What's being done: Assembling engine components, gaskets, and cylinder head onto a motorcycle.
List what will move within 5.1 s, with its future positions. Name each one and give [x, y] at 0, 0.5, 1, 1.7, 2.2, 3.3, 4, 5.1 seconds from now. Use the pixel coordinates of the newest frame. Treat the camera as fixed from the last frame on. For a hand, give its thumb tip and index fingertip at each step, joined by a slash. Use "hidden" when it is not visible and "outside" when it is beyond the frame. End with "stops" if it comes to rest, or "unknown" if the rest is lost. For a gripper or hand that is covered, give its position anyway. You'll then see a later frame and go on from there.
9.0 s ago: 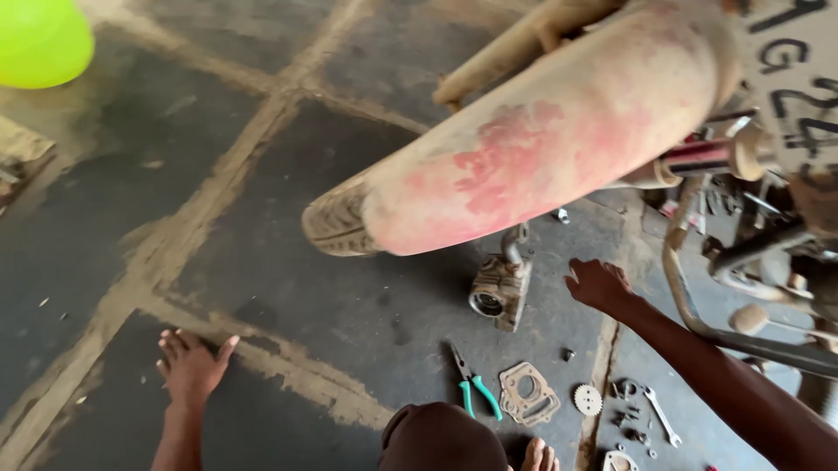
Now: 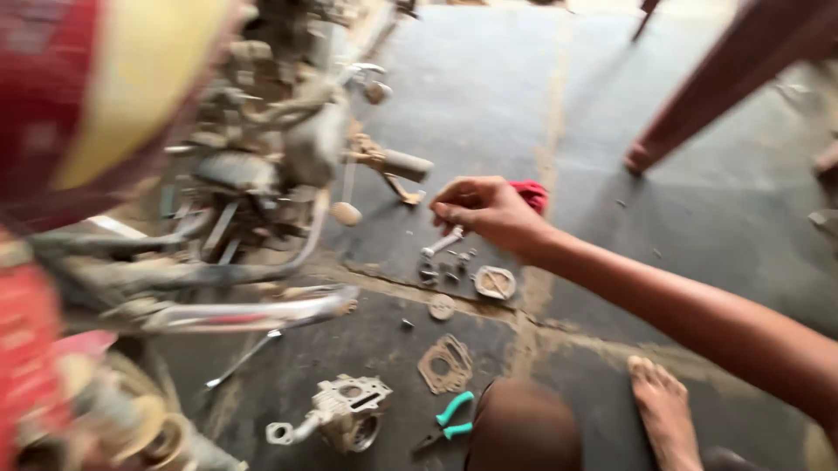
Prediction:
right hand: [437, 212]/[430, 211] [374, 190]/[373, 188] [311, 183]/[307, 183] [316, 177]/[315, 180] [319, 171]/[313, 169] [371, 176]/[363, 172] [388, 176]/[381, 177] [390, 178]/[386, 181]

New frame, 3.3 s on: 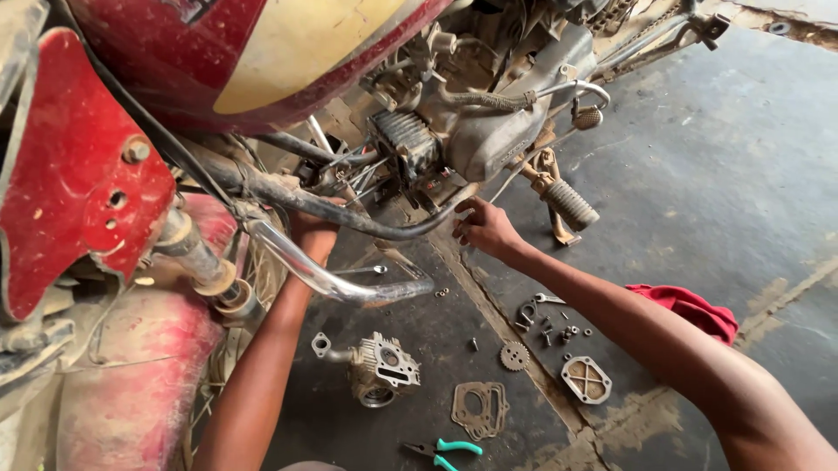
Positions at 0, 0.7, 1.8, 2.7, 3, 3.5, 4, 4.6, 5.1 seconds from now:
right hand: [456, 223]/[456, 211] [477, 230]/[471, 225] [483, 229]/[480, 226] [492, 240]/[487, 233] [491, 237]/[484, 234] [490, 232]/[482, 230] [491, 230]/[486, 229] [485, 241]/[479, 239] [483, 241]/[478, 240]

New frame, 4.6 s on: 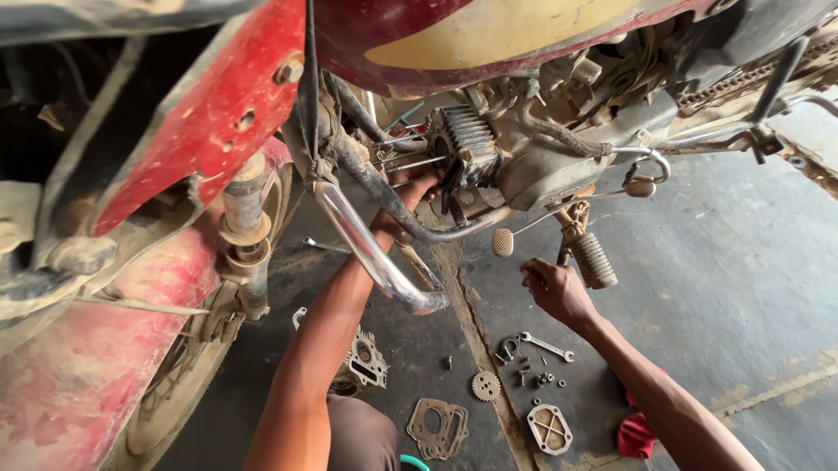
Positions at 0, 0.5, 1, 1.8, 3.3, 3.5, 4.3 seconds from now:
left hand: [440, 175]/[442, 172] [431, 179]/[437, 159] [442, 175]/[446, 158] [435, 171]/[440, 152] [432, 162]/[428, 147] [424, 162]/[416, 151] [407, 194]/[381, 172]
right hand: [530, 275]/[525, 270] [529, 274]/[523, 269] [525, 274]/[520, 271] [516, 287]/[514, 282] unknown

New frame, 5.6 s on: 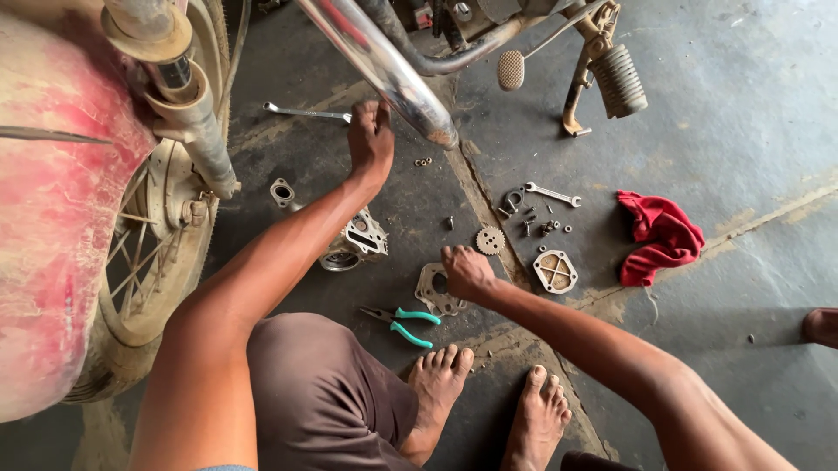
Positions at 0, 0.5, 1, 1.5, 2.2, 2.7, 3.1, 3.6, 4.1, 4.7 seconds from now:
brown gasket: [437, 289] [453, 265] [483, 205] [487, 202] [492, 181] [499, 177] [498, 259] [459, 308] stops
grey metal gasket: [440, 293] [456, 269] [488, 213] [495, 213] [502, 192] [493, 203] [479, 188] [505, 188] [519, 197] [529, 222]
red cloth: [660, 237] [660, 237] [660, 237] [660, 237] [660, 237] [660, 237] [660, 237] [660, 237] [641, 252] [545, 208]
left hand: [384, 101]/[384, 110] [411, 139]/[396, 142] [459, 195]/[459, 191] [461, 200]/[462, 195] [466, 199]/[456, 170] [462, 183]/[449, 181] [437, 171]/[446, 177] [442, 169]/[453, 173] [465, 177]/[475, 180] [485, 186]/[492, 187]
right hand: [457, 279]/[451, 257] [455, 256]/[451, 249] [482, 196]/[484, 182] [486, 186]/[486, 177] [494, 163]/[496, 168] [511, 165]/[509, 163] [513, 246]/[505, 241] [550, 243]/[547, 235] [616, 226]/[619, 225] [506, 198]/[502, 179]

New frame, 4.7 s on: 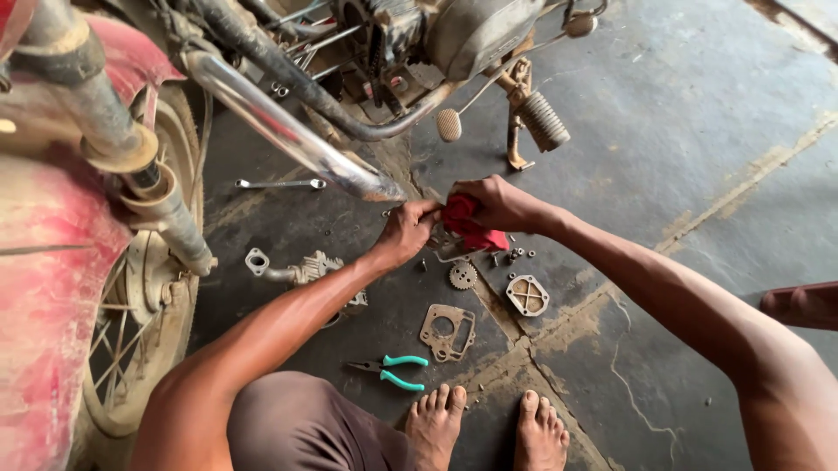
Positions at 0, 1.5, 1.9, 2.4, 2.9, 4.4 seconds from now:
grey metal gasket: [452, 241] [455, 255] [451, 221] [453, 222] [456, 229] [452, 196]
left hand: [440, 214]/[448, 213] [443, 220]/[447, 223] [434, 206]/[441, 209] [435, 208]/[436, 206] [437, 207]/[446, 211] [441, 202]/[440, 194]
right hand: [458, 220]/[451, 204] [457, 218]/[452, 206] [485, 206]/[477, 198] [477, 224]/[462, 186] [468, 201]/[462, 177] [480, 209]/[481, 182]

